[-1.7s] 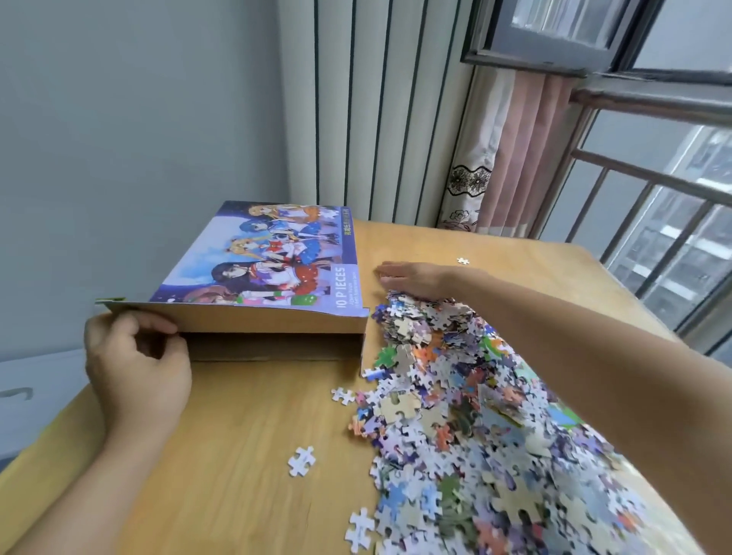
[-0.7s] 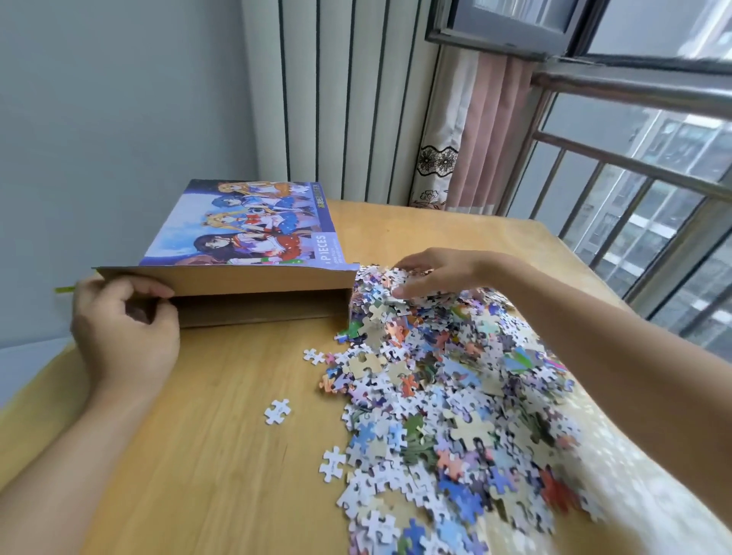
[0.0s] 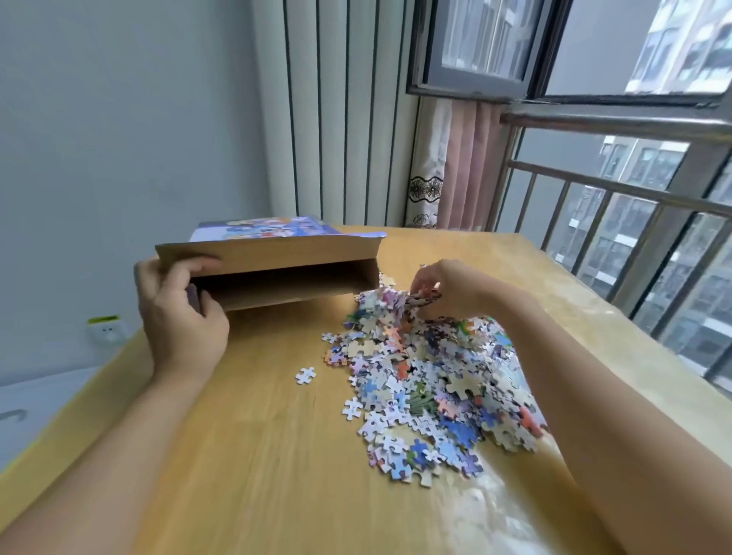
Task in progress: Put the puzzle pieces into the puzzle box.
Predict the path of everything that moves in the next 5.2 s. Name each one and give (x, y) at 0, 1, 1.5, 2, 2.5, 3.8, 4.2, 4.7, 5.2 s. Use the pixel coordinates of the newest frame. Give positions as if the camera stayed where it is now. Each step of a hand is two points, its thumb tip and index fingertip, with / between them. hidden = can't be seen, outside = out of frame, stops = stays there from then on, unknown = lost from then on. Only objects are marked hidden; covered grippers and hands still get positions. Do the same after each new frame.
cardboard puzzle box: (278, 261) (290, 246) (292, 245) (278, 246) (274, 257) (284, 246) (278, 239) (275, 148) (289, 148)
handful of puzzle pieces: (421, 300) (345, 260) (313, 264) (300, 271) (300, 276) (300, 271) hidden hidden hidden
handful of puzzle pieces: hidden hidden hidden hidden (386, 309) (371, 254) (307, 267) (339, 169) (345, 166)
left hand: (194, 297)/(211, 266) (201, 286)/(220, 228) (204, 287)/(220, 226) (194, 284)/(206, 231) (204, 271)/(195, 245) (202, 277)/(206, 225) (188, 281)/(196, 216) (185, 132)/(196, 65) (207, 137)/(207, 70)
right hand: (418, 314)/(414, 294) (349, 267)/(333, 245) (345, 267)/(347, 269) (394, 311)/(396, 285) (379, 336)/(371, 293) (373, 271)/(358, 244) (340, 272)/(325, 261) (354, 162)/(332, 146) (354, 151)/(352, 151)

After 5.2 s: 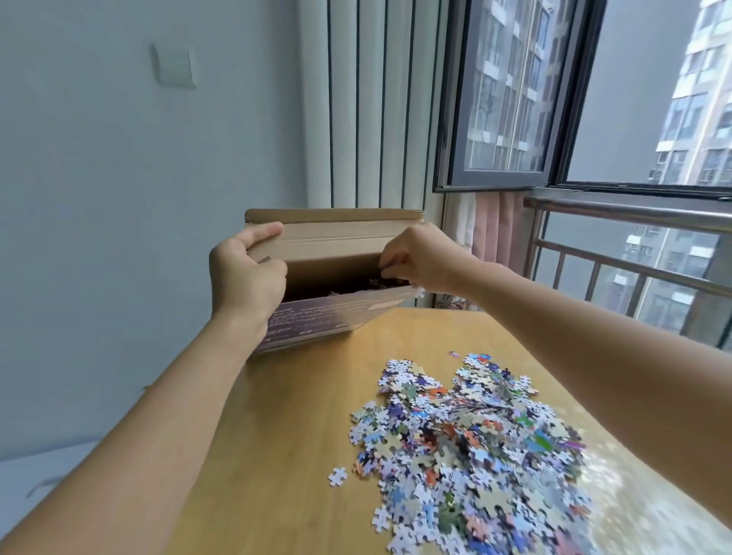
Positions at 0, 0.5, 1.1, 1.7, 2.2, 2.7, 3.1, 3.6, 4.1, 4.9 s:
cardboard puzzle box: (332, 275) (338, 310) (302, 351) (309, 354) (314, 354) (333, 357) (339, 357) (350, 287) (368, 283) (375, 280)
handful of puzzle pieces: hidden hidden hidden hidden hidden (463, 416) (463, 386) (397, 306) (397, 304) (402, 301)
left hand: (269, 273)/(274, 224) (264, 336)/(279, 284) (221, 379)/(224, 339) (235, 387)/(245, 350) (240, 387)/(250, 351) (255, 388)/(268, 351) (262, 385)/(272, 345) (271, 312)/(293, 265) (301, 307)/(323, 257) (315, 299)/(331, 252)
right hand: (386, 272)/(383, 272) (428, 331)/(420, 329) (386, 372)/(397, 348) (435, 372)/(427, 361) (439, 399)/(446, 390) (465, 449)/(453, 389) (459, 406)/(448, 374) (402, 318)/(386, 299) (411, 309)/(389, 291) (394, 306)/(391, 300)

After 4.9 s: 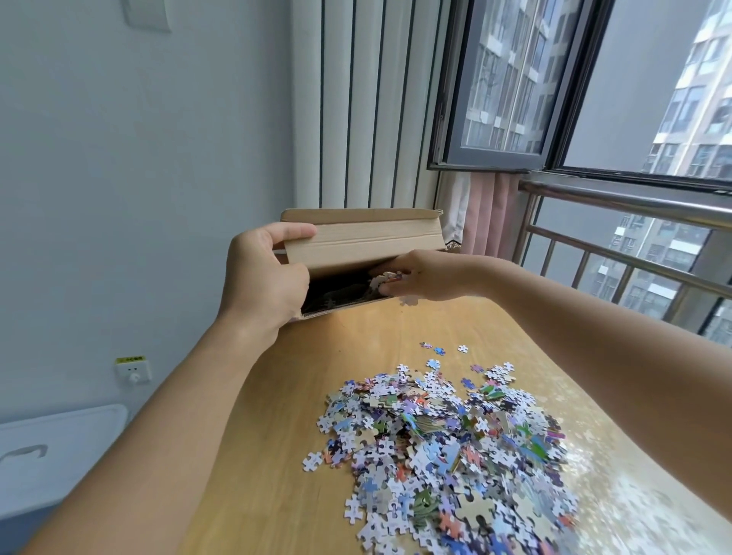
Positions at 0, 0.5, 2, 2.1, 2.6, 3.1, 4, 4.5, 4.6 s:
cardboard puzzle box: (360, 259) (358, 260) (333, 241) (337, 259) (305, 314) (301, 312) (316, 316) (329, 329) (334, 330)
left hand: (293, 276)/(313, 225) (287, 279)/(311, 227) (262, 230)/(285, 198) (251, 270)/(284, 240) (255, 320)/(254, 310) (258, 315)/(253, 308) (268, 322)/(269, 312) (280, 347)/(285, 332) (282, 354)/(288, 334)
right hand: (380, 287)/(377, 281) (385, 266)/(387, 287) (414, 245)/(407, 251) (409, 287)/(402, 291) (449, 345)/(454, 339) (472, 320)/(467, 324) (410, 351)/(412, 361) (456, 396)/(456, 364) (489, 441)/(483, 371)

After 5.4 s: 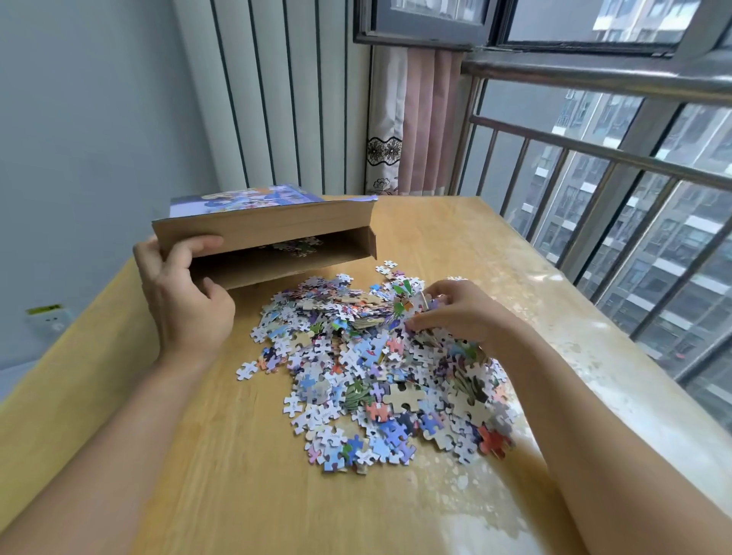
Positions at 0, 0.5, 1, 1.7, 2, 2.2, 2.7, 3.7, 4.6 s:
cardboard puzzle box: (271, 233) (275, 200) (273, 155) (261, 152) stops
handful of puzzle pieces: (419, 304) (413, 278) (375, 193) (321, 185) (301, 187) (299, 185) (292, 193) (283, 204) (261, 199)
left hand: (199, 282)/(213, 240) (213, 229)/(223, 196) (193, 205)/(218, 138) (187, 202)/(212, 131) (185, 199)/(209, 127) (189, 200)/(210, 129) stops
right hand: (404, 320)/(418, 295) (403, 296)/(409, 274) (366, 220)/(367, 182) (327, 197)/(309, 170) (321, 195)/(305, 179) (320, 195)/(307, 179) (308, 185)/(298, 174) (314, 203)/(321, 195) (273, 205)/(241, 182)

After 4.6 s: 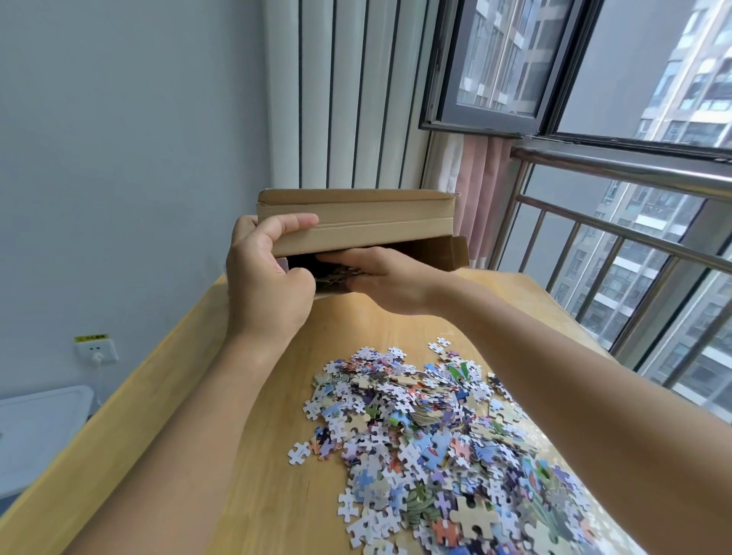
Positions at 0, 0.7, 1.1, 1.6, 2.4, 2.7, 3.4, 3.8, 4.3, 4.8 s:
cardboard puzzle box: (357, 238) (346, 220) (354, 241) (360, 268) (364, 275) (366, 267) (365, 255) (365, 250) stops
handful of puzzle pieces: hidden hidden hidden hidden (436, 374) (441, 367) (416, 275) (377, 287) (369, 286) (360, 285)
left hand: (282, 280)/(316, 216) (260, 244)/(276, 220) (250, 282)/(285, 261) (300, 276)/(313, 263) (289, 290)/(312, 267) (287, 298)/(315, 255) (288, 286)/(318, 234) (286, 281)/(318, 226) stops
right hand: (349, 282)/(320, 256) (392, 259)/(391, 262) (498, 317)/(516, 348) (434, 376)/(458, 339) (430, 400)/(430, 361) (435, 386)/(437, 362) (405, 286)/(400, 263) (404, 280)/(377, 271) (389, 284)/(398, 288) (418, 301)/(414, 275)

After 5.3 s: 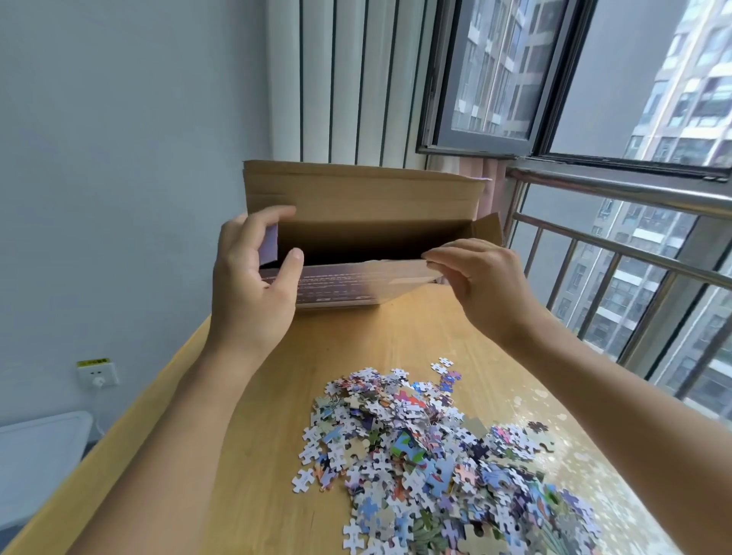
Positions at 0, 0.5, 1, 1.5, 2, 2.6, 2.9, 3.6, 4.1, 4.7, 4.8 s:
cardboard puzzle box: (366, 237) (369, 274) (369, 284) (370, 291) (369, 290) (372, 289) (374, 288) (369, 276) stops
handful of puzzle pieces: hidden hidden hidden hidden (402, 408) (427, 401) (435, 383) (391, 309) (373, 318) stops
left hand: (296, 248)/(292, 211) (280, 294)/(317, 267) (286, 300)/(323, 279) (285, 310)/(321, 285) (290, 306)/(320, 281) (284, 311)/(320, 281) (282, 311)/(315, 277) (277, 303)/(313, 263) stops
right hand: (438, 260)/(423, 258) (430, 348)/(426, 349) (423, 380)/(423, 374) (342, 392)/(354, 364) (401, 451)/(377, 393) (428, 412)/(416, 395) (431, 388)/(419, 371) (421, 309)/(405, 299) (441, 301)/(435, 303) (388, 364)/(379, 310) (393, 361)/(386, 298)

